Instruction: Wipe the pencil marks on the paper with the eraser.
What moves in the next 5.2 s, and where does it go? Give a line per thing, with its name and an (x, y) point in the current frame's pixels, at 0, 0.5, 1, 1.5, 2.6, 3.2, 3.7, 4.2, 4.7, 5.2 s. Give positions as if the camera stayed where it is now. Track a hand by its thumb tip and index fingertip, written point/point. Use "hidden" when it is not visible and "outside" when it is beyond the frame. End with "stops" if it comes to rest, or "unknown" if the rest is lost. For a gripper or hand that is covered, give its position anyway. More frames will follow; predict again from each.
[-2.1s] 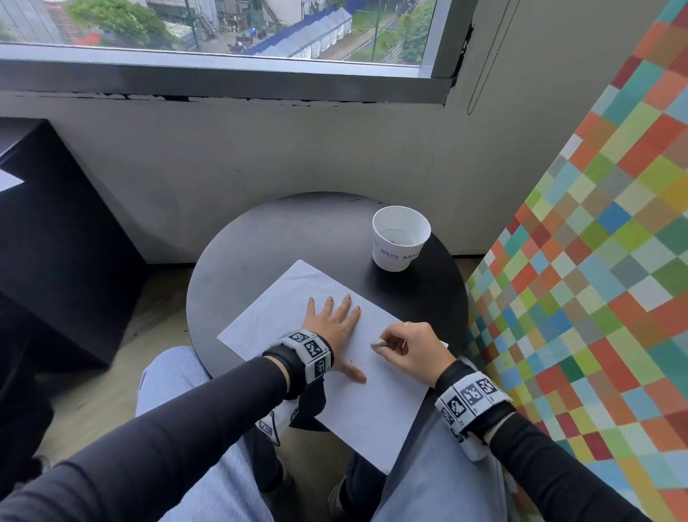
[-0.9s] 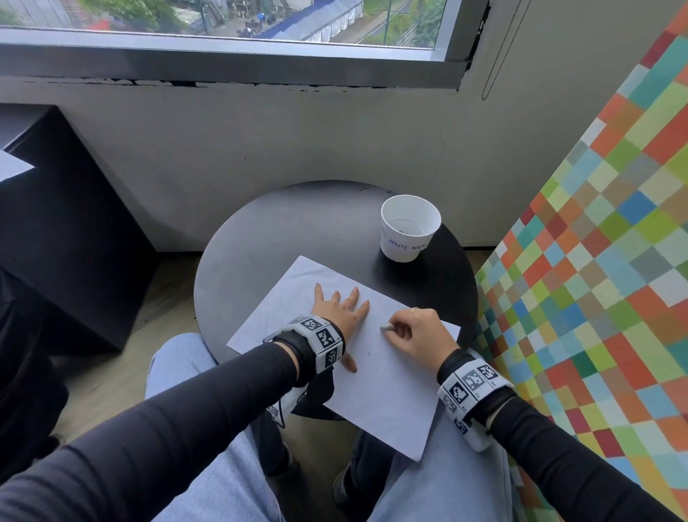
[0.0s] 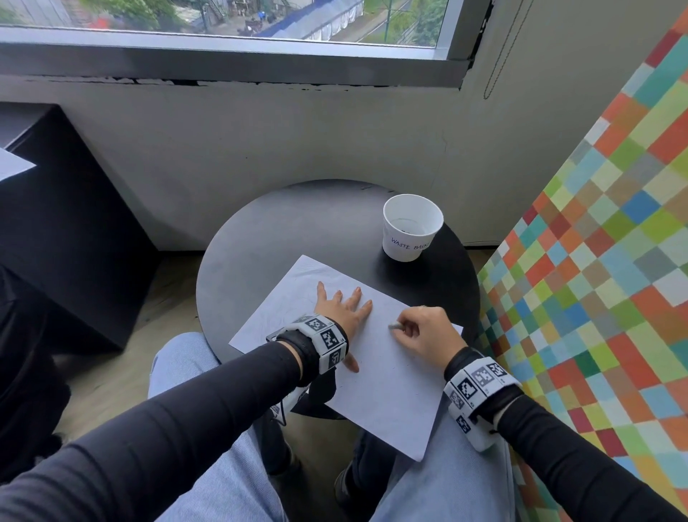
white sheet of paper: (350, 349) (350, 349) (350, 348) (349, 349) (326, 344) stops
small gray-white eraser: (394, 326) (392, 331) (394, 336) (396, 332) (393, 349) (368, 363) (376, 344) (368, 361) (365, 356) (371, 337)
left hand: (353, 369)/(367, 296) (353, 370)/(371, 299) (352, 370)/(374, 300) (351, 370)/(374, 300) (326, 355)/(357, 294) (351, 377)/(366, 301) (352, 381)/(371, 305) stops
right hand: (390, 331)/(401, 338) (392, 334)/(405, 341) (400, 330)/(411, 337) (398, 330)/(407, 336) (388, 351)/(401, 357) (366, 361)/(376, 363) (373, 346)/(383, 349) (370, 353)/(381, 354) (365, 355)/(377, 357) (370, 345)/(381, 347)

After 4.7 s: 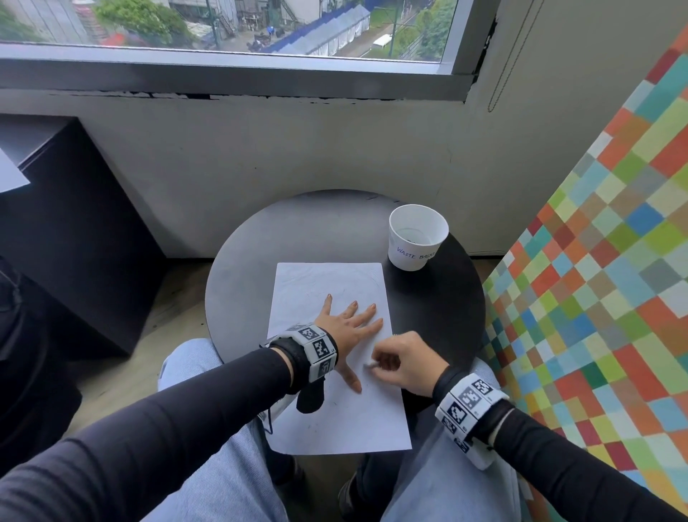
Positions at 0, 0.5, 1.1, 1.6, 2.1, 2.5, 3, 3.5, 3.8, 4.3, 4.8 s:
small gray-white eraser: (371, 364) (377, 345) (383, 338) (372, 355) (379, 336) (372, 347) (372, 345) (366, 354) (368, 354) (376, 337) (362, 355)
left hand: (357, 392)/(379, 315) (358, 391)/(379, 316) (348, 386)/(370, 310) (348, 387)/(370, 310) (348, 388)/(371, 310) (348, 388)/(371, 310) (348, 388)/(371, 311) (350, 389)/(362, 304) stops
right hand: (371, 364)/(383, 365) (375, 354)/(386, 355) (380, 345)/(385, 343) (372, 358)/(376, 357) (373, 347)/(375, 346) (368, 357)/(370, 355) (371, 348)/(374, 344) (365, 360)/(367, 356) (367, 357)/(370, 354) (372, 343)/(376, 343) (362, 358)/(364, 354)

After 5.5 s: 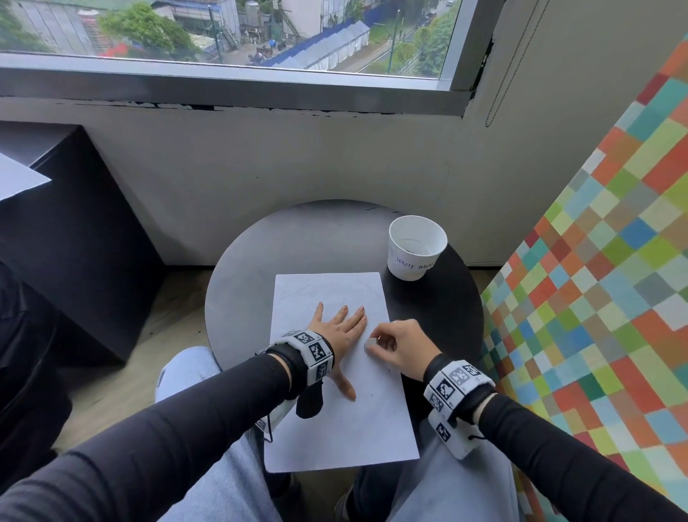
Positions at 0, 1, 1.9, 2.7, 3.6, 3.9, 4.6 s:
small gray-white eraser: (371, 342) (388, 370) (395, 372) (398, 375) (403, 374) (403, 375) (405, 366)
left hand: (352, 399)/(363, 313) (377, 392)/(383, 322) stops
right hand: (368, 351)/(372, 351) (387, 366)/(390, 360) (393, 371)/(393, 366) (395, 375)/(394, 370) (399, 373)/(400, 369) stops

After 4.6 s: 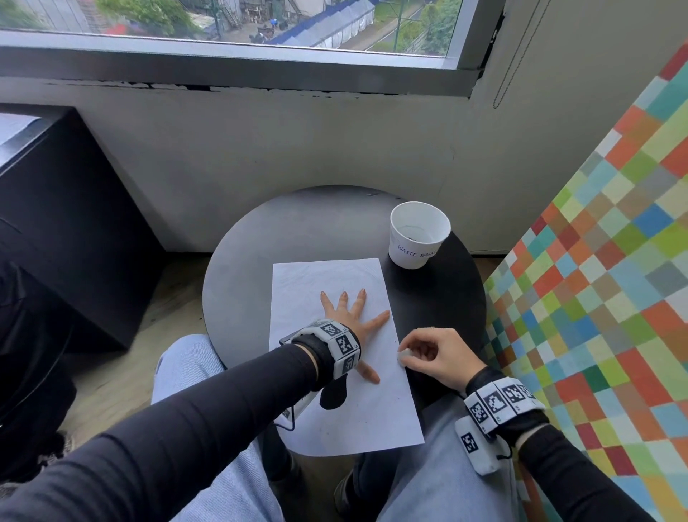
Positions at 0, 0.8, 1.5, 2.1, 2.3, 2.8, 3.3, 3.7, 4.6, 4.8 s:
white sheet of paper: (340, 351) (339, 351) (331, 331) stops
small gray-white eraser: (404, 355) (400, 374) (397, 349) (394, 358) (396, 363) (397, 382) (396, 384) (407, 363) (391, 371) (400, 341)
left hand: (376, 381)/(386, 307) (376, 379)/(385, 306) (375, 389)/(391, 315) (375, 396)/(393, 315) stops
right hand: (400, 364)/(401, 361) (396, 371)/(396, 368) (393, 353)/(397, 349) (391, 365)/(393, 360) (393, 369)/(394, 364) (395, 375)/(396, 369) (392, 384)/(392, 377) (402, 368)/(403, 363) (388, 369)/(388, 362) (395, 347)/(398, 340)

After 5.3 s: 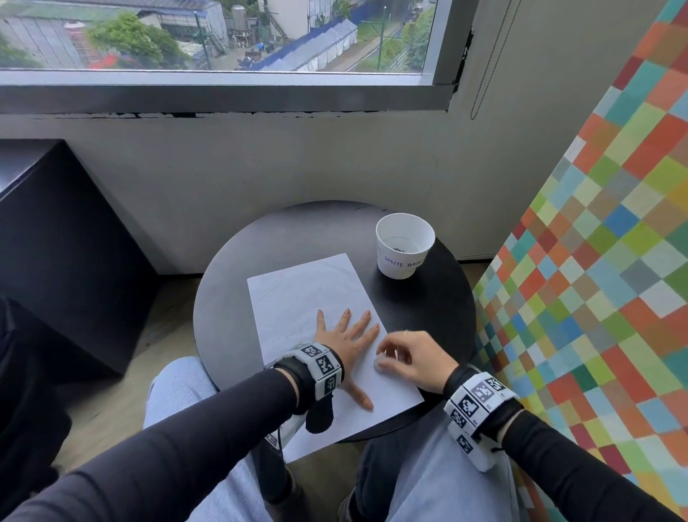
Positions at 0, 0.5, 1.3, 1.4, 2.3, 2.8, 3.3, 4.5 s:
white sheet of paper: (324, 348) (324, 348) (324, 347) (323, 347) (325, 347) (321, 346) (341, 349) (335, 350)
small gray-white eraser: (381, 361) (379, 388) (378, 388) (378, 357) (376, 356) (393, 343) (417, 333) (385, 379)
left hand: (370, 408)/(374, 321) (369, 410)/(375, 322) (344, 400)/(371, 325) (343, 401)/(372, 325) (344, 400)/(372, 324) (369, 376)/(355, 304) (347, 375)/(338, 316) (364, 387)/(369, 329)
right hand: (378, 362)/(380, 357) (375, 387)/(375, 381) (376, 381)/(378, 375) (376, 360)/(381, 356) (369, 364)/(374, 360) (387, 347)/(396, 346) (415, 332)/(418, 336) (389, 371)/(391, 370)

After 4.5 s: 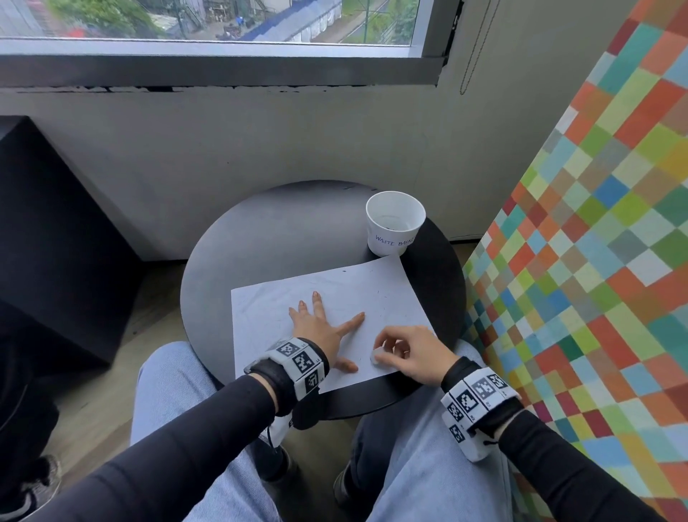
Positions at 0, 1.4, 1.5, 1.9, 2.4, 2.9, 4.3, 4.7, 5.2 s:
white sheet of paper: (327, 329) (325, 331) (326, 331) (323, 337) (324, 343) stops
small gray-white eraser: (377, 356) (376, 342) (397, 324) (400, 336) (380, 338) (364, 341) (347, 360) (360, 333) (344, 356)
left hand: (357, 364)/(361, 308) (360, 365)/(361, 306) (359, 365)/(359, 306) (360, 365)/(352, 309) (347, 374)/(345, 318) (353, 373)/(348, 317) (354, 371)/(338, 311) stops
right hand: (381, 348)/(384, 347) (380, 334)/(385, 332) (393, 324)/(399, 324) (401, 332)/(405, 334) (373, 342)/(377, 343) (359, 342)/(362, 341) (349, 359)/(349, 354) (356, 337)/(358, 335) (347, 349)/(348, 344)

